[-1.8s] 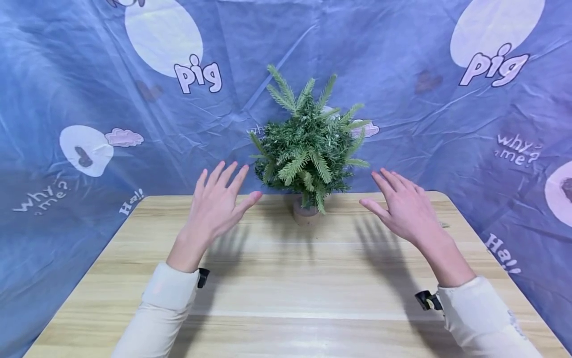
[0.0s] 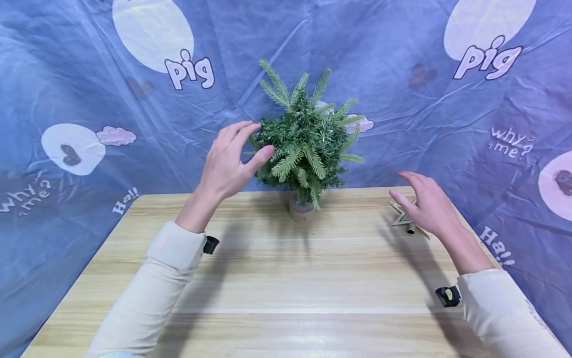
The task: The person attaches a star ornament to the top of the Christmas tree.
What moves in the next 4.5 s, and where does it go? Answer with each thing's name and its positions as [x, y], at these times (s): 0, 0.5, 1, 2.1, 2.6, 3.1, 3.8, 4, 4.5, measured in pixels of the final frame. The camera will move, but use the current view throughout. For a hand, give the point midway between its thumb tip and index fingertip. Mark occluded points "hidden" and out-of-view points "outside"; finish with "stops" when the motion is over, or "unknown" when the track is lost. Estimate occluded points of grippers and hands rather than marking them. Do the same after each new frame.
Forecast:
left hand: [271, 134] [278, 125] [291, 120] [302, 126] [303, 130] stops
right hand: [404, 183] [411, 186] [420, 187] [428, 207] [433, 216] [429, 220] [428, 226] [427, 223] [422, 215]

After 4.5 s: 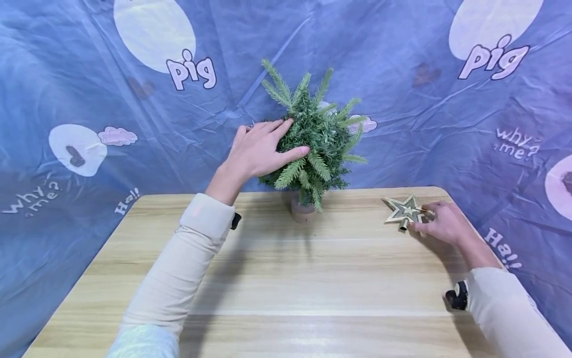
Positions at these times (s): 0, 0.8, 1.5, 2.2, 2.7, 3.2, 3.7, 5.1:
gold star tree topper: [407, 212] [407, 194] [403, 176] [401, 162] [400, 148] [395, 135] [390, 126] [366, 103]
right hand: [425, 216] [427, 199] [422, 183] [418, 170] [420, 156] [415, 145] [409, 135] [384, 112]

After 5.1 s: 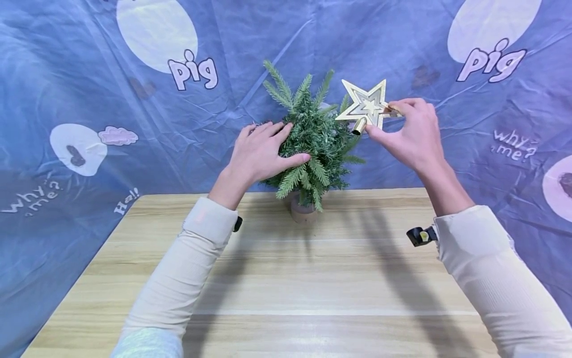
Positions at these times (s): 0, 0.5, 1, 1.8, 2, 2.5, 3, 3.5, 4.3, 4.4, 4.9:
gold star tree topper: [368, 105] [364, 89] [354, 76] [343, 70] [341, 68] [338, 61] [331, 58] [329, 62] [325, 66] [321, 69] [320, 73]
right hand: [385, 114] [380, 96] [371, 84] [361, 78] [355, 76] [352, 69] [345, 67] [344, 69] [340, 74] [336, 78] [332, 87]

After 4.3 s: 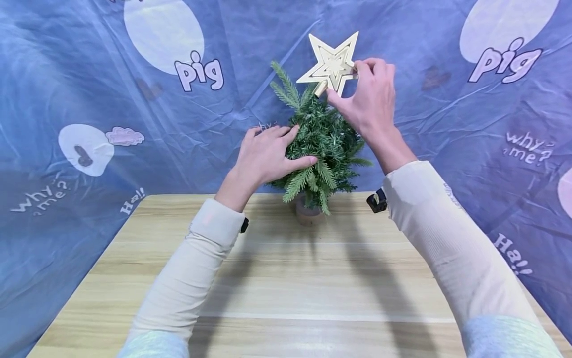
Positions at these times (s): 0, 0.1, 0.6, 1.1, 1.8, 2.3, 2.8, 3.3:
gold star tree topper: [333, 67] [329, 70] [328, 74] [323, 73] [313, 73] stops
right hand: [348, 75] [343, 79] [340, 88] [341, 83] [333, 77] stops

